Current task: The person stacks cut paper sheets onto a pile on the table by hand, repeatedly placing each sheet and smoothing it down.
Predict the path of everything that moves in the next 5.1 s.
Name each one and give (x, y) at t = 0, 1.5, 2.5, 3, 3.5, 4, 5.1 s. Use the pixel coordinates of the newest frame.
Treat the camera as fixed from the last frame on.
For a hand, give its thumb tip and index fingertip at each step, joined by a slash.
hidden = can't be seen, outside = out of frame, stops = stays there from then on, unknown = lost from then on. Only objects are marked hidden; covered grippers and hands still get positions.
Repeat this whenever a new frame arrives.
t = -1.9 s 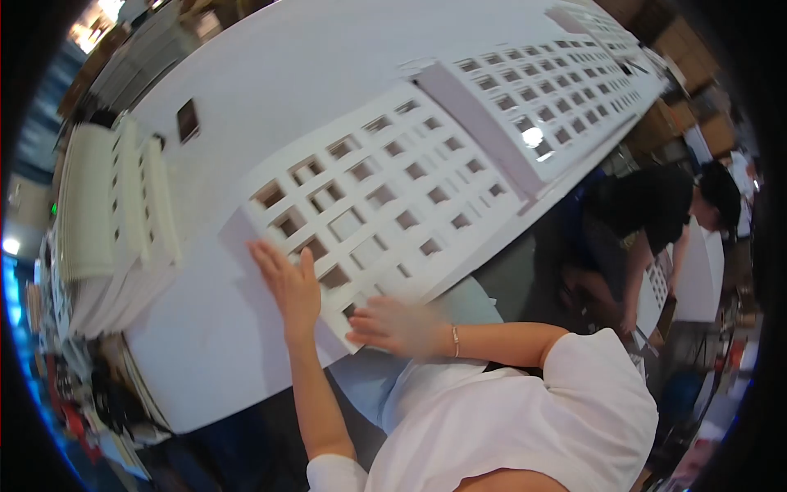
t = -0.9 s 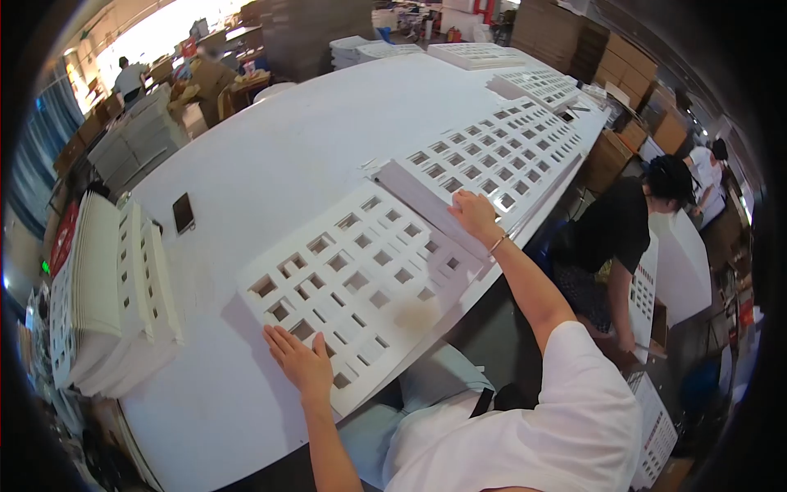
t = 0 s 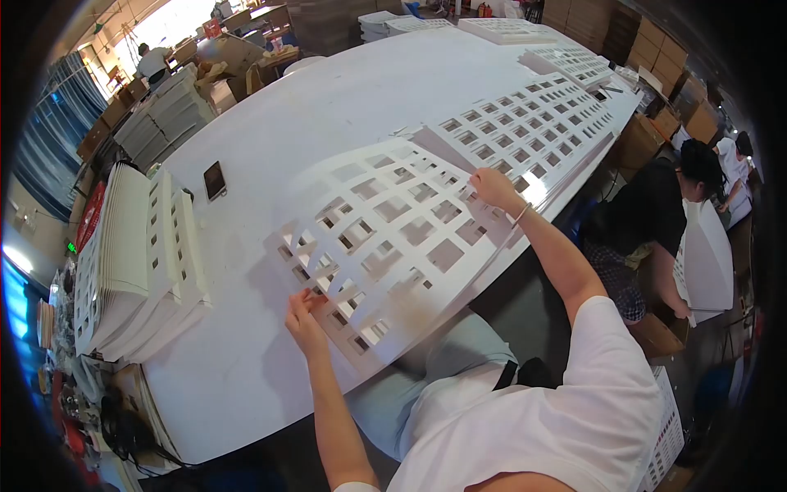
white paper sheet with cut windows: (396, 231) (375, 257) (392, 249) (392, 249) hidden hidden hidden
white paper sheet with cut windows: (516, 133) (516, 133) (516, 133) (521, 131) (395, 241) (389, 248) (389, 248)
left hand: (292, 295)/(311, 294) (303, 244)/(274, 234) (341, 293)/(304, 285) (342, 295)/(303, 285) (306, 298)/(306, 288) (309, 291)/(309, 302) (302, 251)/(277, 240)
right hand: (469, 181)/(475, 184) (378, 367)/(349, 353) (467, 181)/(475, 167) (473, 170)/(488, 176) (448, 182)/(451, 195) (410, 258)/(394, 228) (374, 367)/(345, 343)

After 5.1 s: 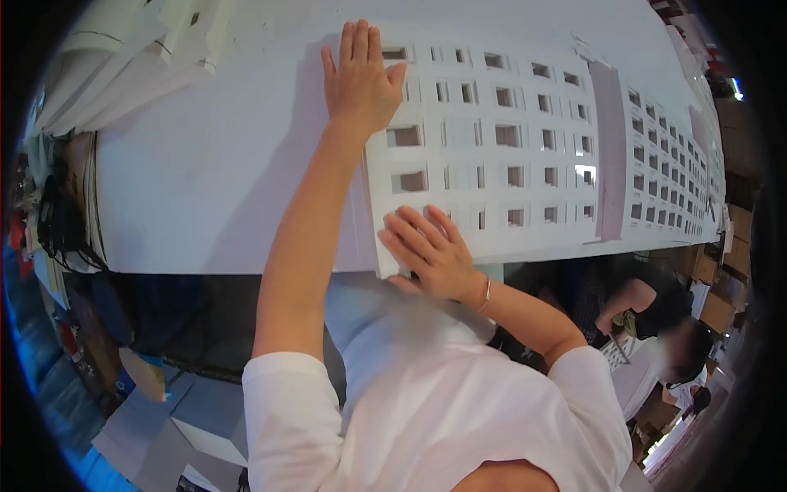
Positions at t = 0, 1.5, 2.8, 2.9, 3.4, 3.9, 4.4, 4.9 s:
white paper sheet with cut windows: (658, 160) (664, 168) (531, 129) (509, 116) (498, 144) (503, 138) (518, 165) (521, 168)
right hand: (394, 275)/(384, 231) (627, 174)/(644, 175) (652, 177)/(639, 179) (633, 177)/(624, 183) (597, 205)/(596, 202) (605, 213)/(616, 205) (407, 298)/(401, 274) (413, 281)/(403, 266)

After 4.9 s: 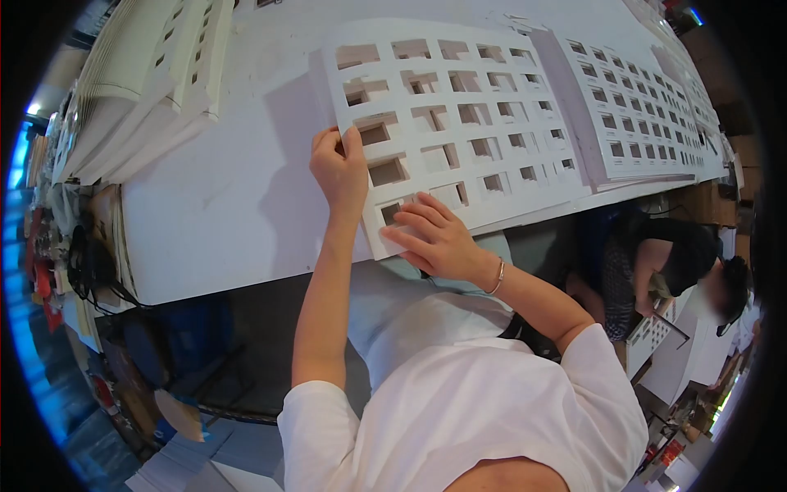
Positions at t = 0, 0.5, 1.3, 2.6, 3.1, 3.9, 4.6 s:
white paper sheet with cut windows: (467, 125) (462, 115) (477, 108) hidden hidden hidden hidden
white paper sheet with cut windows: (621, 108) (621, 108) (621, 108) (469, 122) (463, 133) (462, 118) (460, 119)
left hand: (352, 131)/(351, 133) (369, 68)/(334, 43) (388, 144)/(341, 117) (354, 144)/(359, 147) (348, 128)/(348, 157) (345, 115)/(346, 149) (372, 83)/(333, 59)
right hand: (404, 251)/(387, 232) (402, 255)/(384, 227) (454, 206)/(457, 176) (594, 122)/(595, 138) (577, 144)/(589, 136) (407, 257)/(386, 221) (399, 262)/(379, 224)

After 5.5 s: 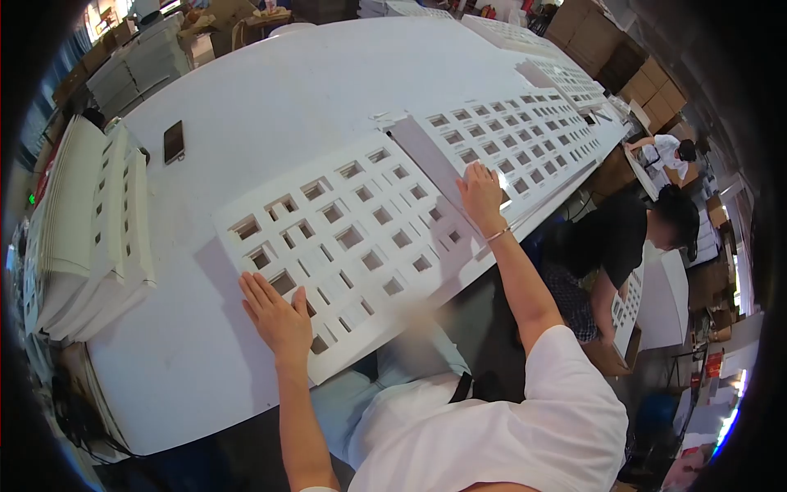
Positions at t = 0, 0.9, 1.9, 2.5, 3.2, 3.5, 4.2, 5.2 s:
white paper sheet with cut windows: (502, 141) (351, 229) (367, 249) (347, 242) stops
white paper sheet with cut windows: hidden (499, 146) (499, 146) (499, 146) (499, 146) (499, 146) (499, 146) (414, 194)
left hand: (298, 289)/(254, 275) (250, 295)/(266, 296) (255, 293)/(267, 298) (257, 282)/(264, 292) (252, 264)/(225, 252) (263, 229)/(231, 214) (303, 300)/(258, 286) (300, 303)/(261, 285)
right hand: (459, 178)/(470, 169) (449, 188)/(451, 198) (467, 286)/(450, 272) (405, 322)/(382, 296) (336, 375)/(309, 358) (333, 373)/(307, 355) (347, 359)/(332, 339) (445, 188)/(444, 214)

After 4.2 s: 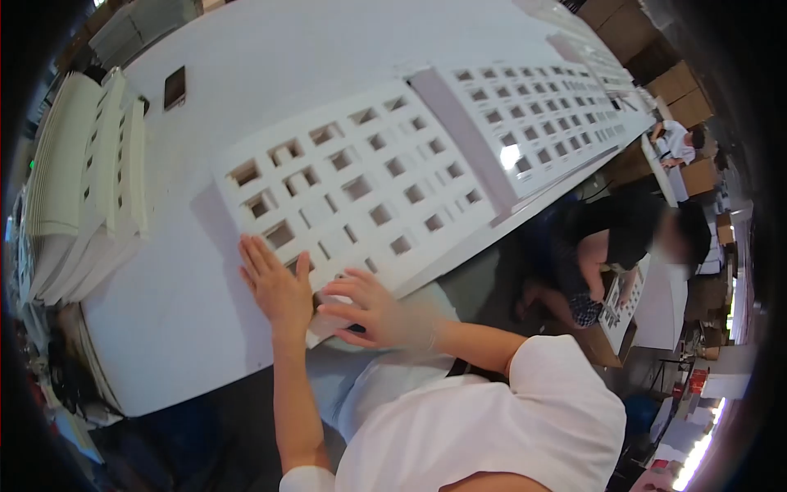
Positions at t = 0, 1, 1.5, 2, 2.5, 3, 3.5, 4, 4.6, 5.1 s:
white paper sheet with cut windows: (526, 113) (433, 148) (370, 189) (390, 214) (394, 186) (360, 181) (359, 186) (351, 192) stops
left hand: (302, 254)/(254, 237) (298, 258)/(256, 237) (279, 255)/(288, 266) (278, 256)/(284, 273) (235, 274)/(272, 246) (252, 265)/(273, 256) (270, 268)/(280, 261) (270, 269)/(279, 257) (255, 184)/(213, 162) (272, 194)/(226, 182)
right hand: (345, 322)/(331, 300) (475, 143)/(470, 172) (478, 170)/(482, 172) (464, 274)/(474, 229) (493, 221)/(481, 202) (470, 223)/(443, 205) (447, 253)/(423, 218) (337, 336)/(308, 328) (329, 333)/(305, 323) (327, 331)/(306, 321)

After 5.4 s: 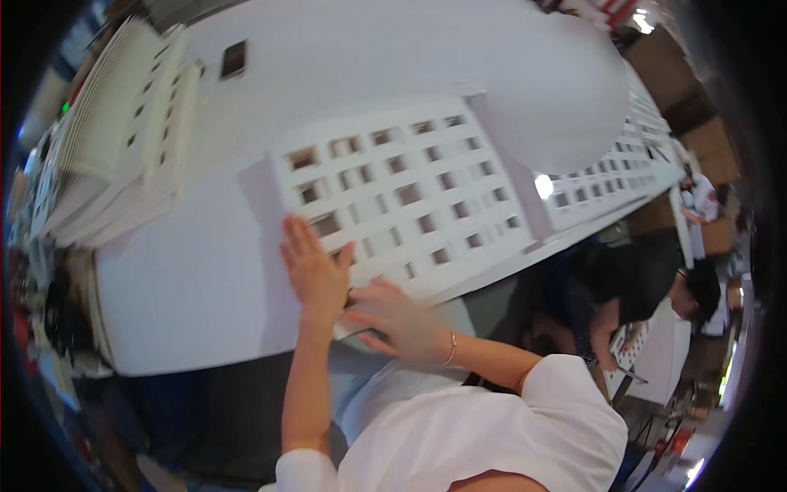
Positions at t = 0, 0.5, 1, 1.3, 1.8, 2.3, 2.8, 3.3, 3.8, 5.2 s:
white paper sheet with cut windows: (578, 178) (581, 156) (524, 146) (430, 173) (415, 173) (406, 176) (395, 184) (395, 200) (398, 201) (409, 197)
left hand: (349, 244)/(299, 220) (346, 245)/(299, 219) (347, 244)/(304, 218) (305, 241)/(315, 230) (326, 229)/(320, 237) (310, 226)/(319, 232) (286, 235)/(322, 232) (292, 237)/(323, 233) (302, 233)/(314, 224) (337, 213)/(295, 187)
right hand: (368, 332)/(352, 312) (530, 166)/(541, 162) (566, 131)/(548, 145) (532, 148)/(522, 160) (496, 154)/(508, 132) (357, 294)/(337, 271) (375, 320)/(353, 313) (367, 333)/(347, 317) (359, 335)/(342, 315) (354, 334)/(342, 312)

